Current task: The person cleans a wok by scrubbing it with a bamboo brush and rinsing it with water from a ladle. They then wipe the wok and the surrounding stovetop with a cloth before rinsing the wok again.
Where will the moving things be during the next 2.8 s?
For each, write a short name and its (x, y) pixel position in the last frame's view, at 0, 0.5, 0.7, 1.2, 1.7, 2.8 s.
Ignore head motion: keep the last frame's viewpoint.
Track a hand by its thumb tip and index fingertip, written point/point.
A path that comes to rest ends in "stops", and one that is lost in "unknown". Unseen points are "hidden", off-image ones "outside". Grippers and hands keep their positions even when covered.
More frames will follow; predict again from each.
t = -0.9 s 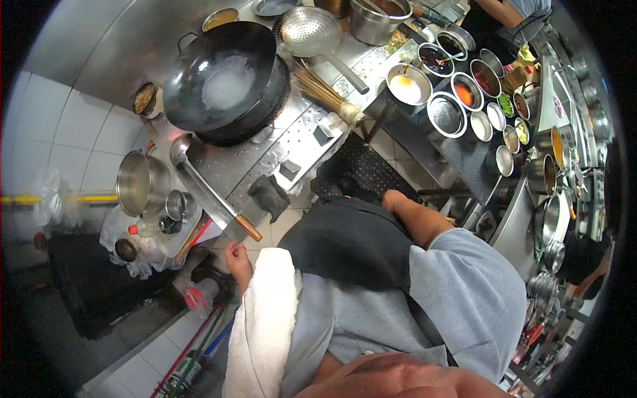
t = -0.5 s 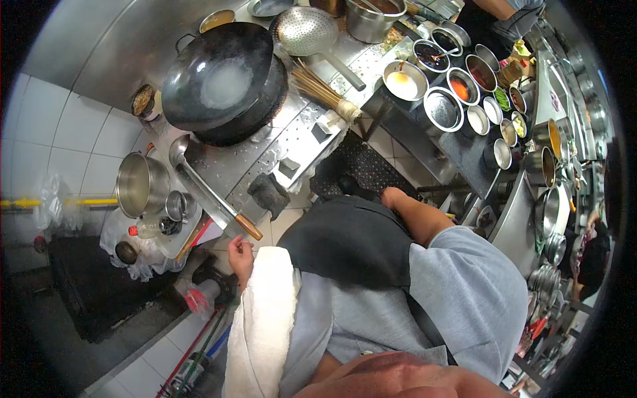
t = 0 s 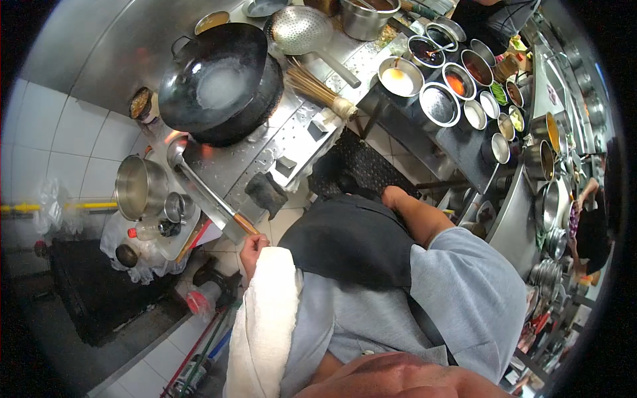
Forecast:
long steel ladle with wooden handle: (208, 190) (208, 190) (208, 190) (206, 192) (182, 190) outside
left hand: (263, 234)/(263, 233) (253, 236)/(255, 237) (252, 236)/(253, 239) (254, 231)/(243, 231) (233, 226)/(230, 230) (324, 27)/(317, 32)
right hand: (387, 201)/(389, 199) (386, 201)/(388, 201) (387, 198)/(389, 198) (389, 191)/(390, 190) (387, 180)/(387, 178) (413, 149)/(411, 149)

